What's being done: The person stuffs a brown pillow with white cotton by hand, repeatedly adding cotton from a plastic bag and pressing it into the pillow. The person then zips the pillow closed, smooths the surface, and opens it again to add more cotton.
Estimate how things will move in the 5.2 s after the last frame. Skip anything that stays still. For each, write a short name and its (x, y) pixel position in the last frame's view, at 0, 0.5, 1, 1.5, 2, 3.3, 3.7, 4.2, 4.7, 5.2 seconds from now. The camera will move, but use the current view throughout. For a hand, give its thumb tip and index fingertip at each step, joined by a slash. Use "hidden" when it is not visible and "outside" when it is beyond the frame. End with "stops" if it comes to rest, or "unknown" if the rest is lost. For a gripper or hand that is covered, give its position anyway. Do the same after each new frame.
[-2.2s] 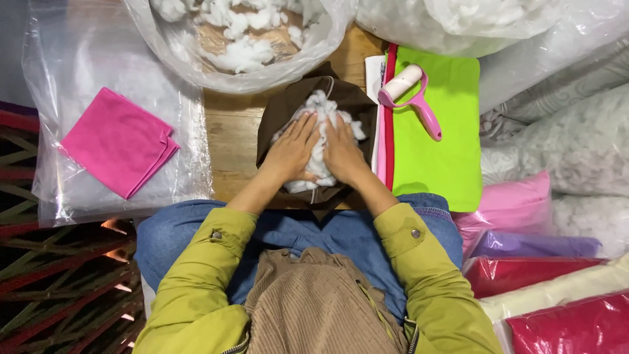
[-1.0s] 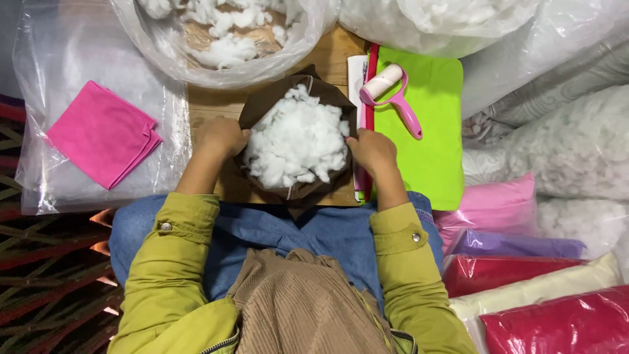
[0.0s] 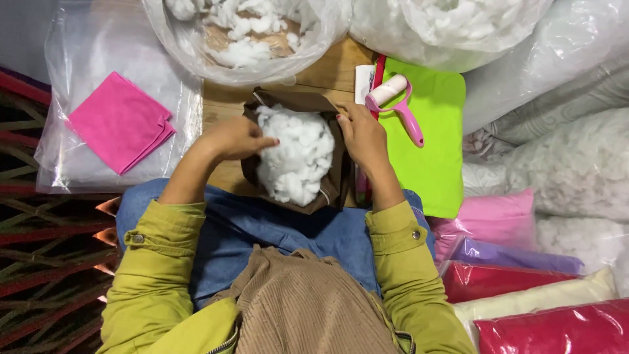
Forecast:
brown zippered pillow cover: (295, 148) (290, 140) (300, 101) (290, 110) (295, 123) (292, 131) (294, 133) (301, 132) (300, 107) (295, 109)
left hand: (274, 137)/(258, 147) (263, 88)/(261, 102) (227, 83)/(222, 101) (205, 89)/(197, 105) (294, 120)/(300, 102) (302, 119)/(301, 89) (298, 124)/(297, 92) (247, 115)/(230, 114) (231, 97)/(230, 97) (225, 89)/(216, 95)
right hand: (339, 120)/(340, 108) (332, 178)/(341, 183) (389, 101)/(387, 101) (383, 103)/(385, 107) (308, 120)/(307, 101) (317, 115)/(318, 82) (308, 113)/(315, 87) (361, 118)/(369, 117) (374, 103)/(380, 108) (365, 106)/(362, 98)

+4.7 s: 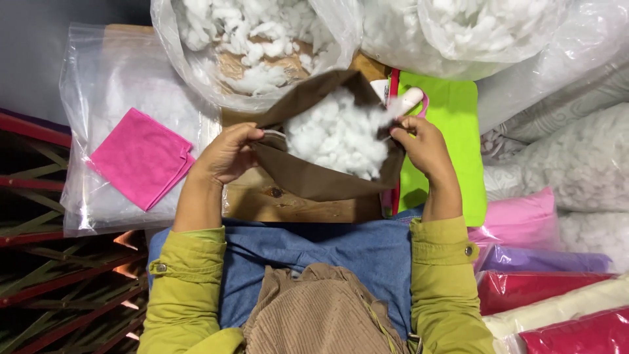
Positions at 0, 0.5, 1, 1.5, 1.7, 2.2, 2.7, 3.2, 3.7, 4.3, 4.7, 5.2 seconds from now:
brown zippered pillow cover: (329, 138) (327, 143) (328, 135) (330, 153) (327, 149) (326, 112) (315, 143) (323, 177) (325, 163) (310, 173) (312, 170) (310, 167)
left hand: (260, 134)/(259, 134) (255, 127)/(247, 134) (255, 127)/(243, 110) (233, 130)/(237, 113) (225, 120)/(230, 107) (225, 120)/(226, 107) (256, 195)/(253, 187) (242, 161)/(236, 145) (198, 215)/(212, 187) (300, 176)/(286, 154) (308, 153)/(299, 141) (305, 135)/(295, 114)
right hand: (399, 126)/(406, 130) (396, 134)/(391, 125) (402, 139)/(403, 108) (425, 152)/(414, 117) (440, 156)/(430, 126) (440, 130)/(434, 112) (386, 180)/(375, 174) (424, 157)/(415, 139) (479, 210)/(455, 186) (347, 177)/(351, 152) (335, 150)/(345, 139) (322, 128)/(331, 108)

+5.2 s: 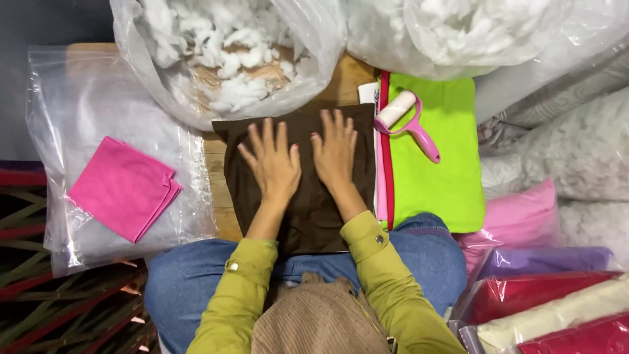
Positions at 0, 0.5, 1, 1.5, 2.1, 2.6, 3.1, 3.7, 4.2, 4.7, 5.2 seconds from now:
brown zippered pillow cover: (302, 177) (303, 168) (304, 167) (304, 177) (304, 179) (302, 174) (304, 173) (301, 176) (304, 166) (302, 160) (300, 168)
left hand: (294, 144)/(282, 122) (285, 139)/(278, 132) (278, 133)/(266, 122) (291, 165)/(286, 158) (279, 154)/(270, 144) (286, 133)/(281, 119) (284, 157)/(279, 146) (290, 171)/(288, 156) (284, 149)/(276, 136) (277, 128)/(270, 113) (288, 160)/(280, 136)
right hand: (312, 134)/(321, 111) (308, 130)/(310, 123) (320, 120)/(329, 107) (317, 160)/(313, 153) (329, 148)/(332, 136) (309, 126)/(307, 112) (322, 152)/(319, 140) (321, 167)/(316, 153) (321, 145)/(319, 131) (334, 115)/(329, 96) (304, 160)/(302, 136)

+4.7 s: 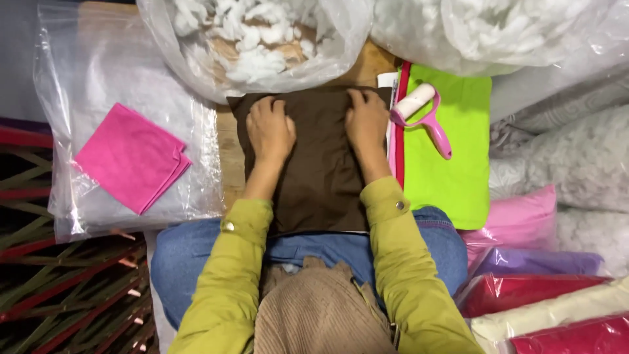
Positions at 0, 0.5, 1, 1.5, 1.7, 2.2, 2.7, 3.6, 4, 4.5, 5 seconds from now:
brown zippered pillow cover: (313, 157) (310, 160) (309, 161) (324, 153) (323, 150) (320, 149) (344, 146) (316, 143) (317, 142) stops
left hand: (290, 124)/(285, 109) (299, 156)/(293, 133) (284, 175)/(271, 161) (275, 168)/(251, 130) (302, 203)/(290, 132) (319, 173)/(316, 158) (238, 171)/(254, 140) (263, 181)/(259, 176) (259, 174)/(268, 156) (274, 146)/(278, 145) (284, 160)/(277, 116)
right hand: (347, 115)/(344, 96) (315, 157)/(315, 134) (348, 178)/(353, 159) (396, 172)/(405, 140) (378, 178)/(401, 123) (364, 145)/(355, 121) (472, 146)/(466, 135) (393, 183)/(382, 159) (402, 150)/(394, 147) (397, 145)/(401, 123) (391, 157)/(391, 142)

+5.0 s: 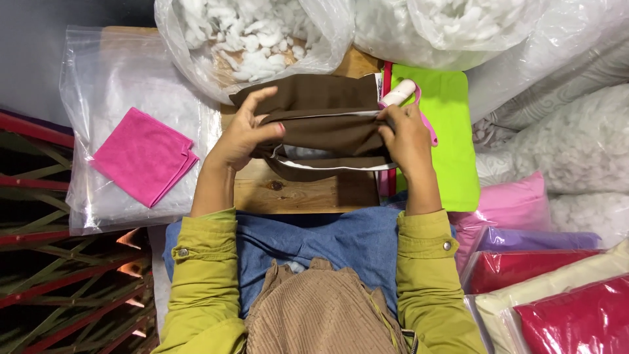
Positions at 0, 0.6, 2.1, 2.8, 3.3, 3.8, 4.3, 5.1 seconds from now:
handful of white cotton: hidden hidden hidden hidden hidden (278, 68) (278, 50) (334, 159)
left hand: (284, 132)/(276, 95) (249, 117)/(258, 113) (272, 126)/(282, 124) (296, 119)/(296, 118) (288, 117)/(281, 111) (272, 81)/(267, 61) (264, 60)/(268, 54) (316, 169)/(333, 142)
right hand: (380, 133)/(380, 119) (393, 126)/(389, 109) (375, 117)/(365, 106) (393, 111)/(380, 100) (346, 132)/(335, 110) (286, 72)/(289, 52) (298, 50)/(292, 47) (350, 172)/(349, 151)

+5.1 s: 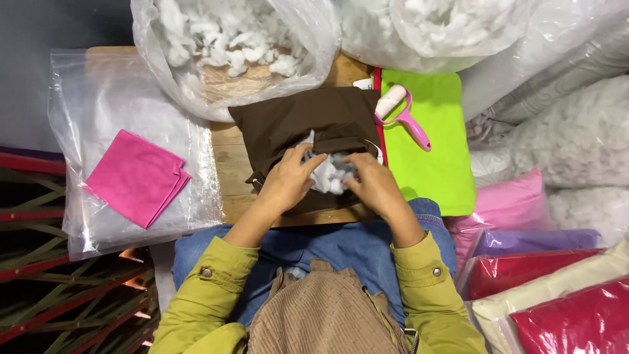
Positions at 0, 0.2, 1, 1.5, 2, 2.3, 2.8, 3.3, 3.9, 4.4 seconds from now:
handful of white cotton: (327, 171) (325, 173) (320, 185) (310, 178) (310, 178) (310, 178) (310, 178) (310, 178) (310, 178) hidden
handful of white cotton: hidden hidden hidden hidden (259, 45) (266, 47) (242, 29) (257, 61) (245, 50) (315, 142)
left hand: (309, 182)/(324, 155) (309, 168)/(317, 164) (307, 196)/(304, 190) (279, 127)/(274, 122) (260, 71)/(251, 42) (253, 62)/(256, 53) (248, 44)/(249, 34) (267, 89)/(254, 50) (243, 55)/(246, 34) (305, 157)/(310, 113)
right hand: (343, 185)/(341, 163) (329, 188)/(328, 171) (336, 190)/(332, 180) (306, 141)/(304, 134) (276, 70)/(271, 41) (281, 47)/(282, 32) (260, 47)/(250, 49) (277, 76)/(269, 46) (254, 41)/(246, 34) (314, 142)/(304, 120)

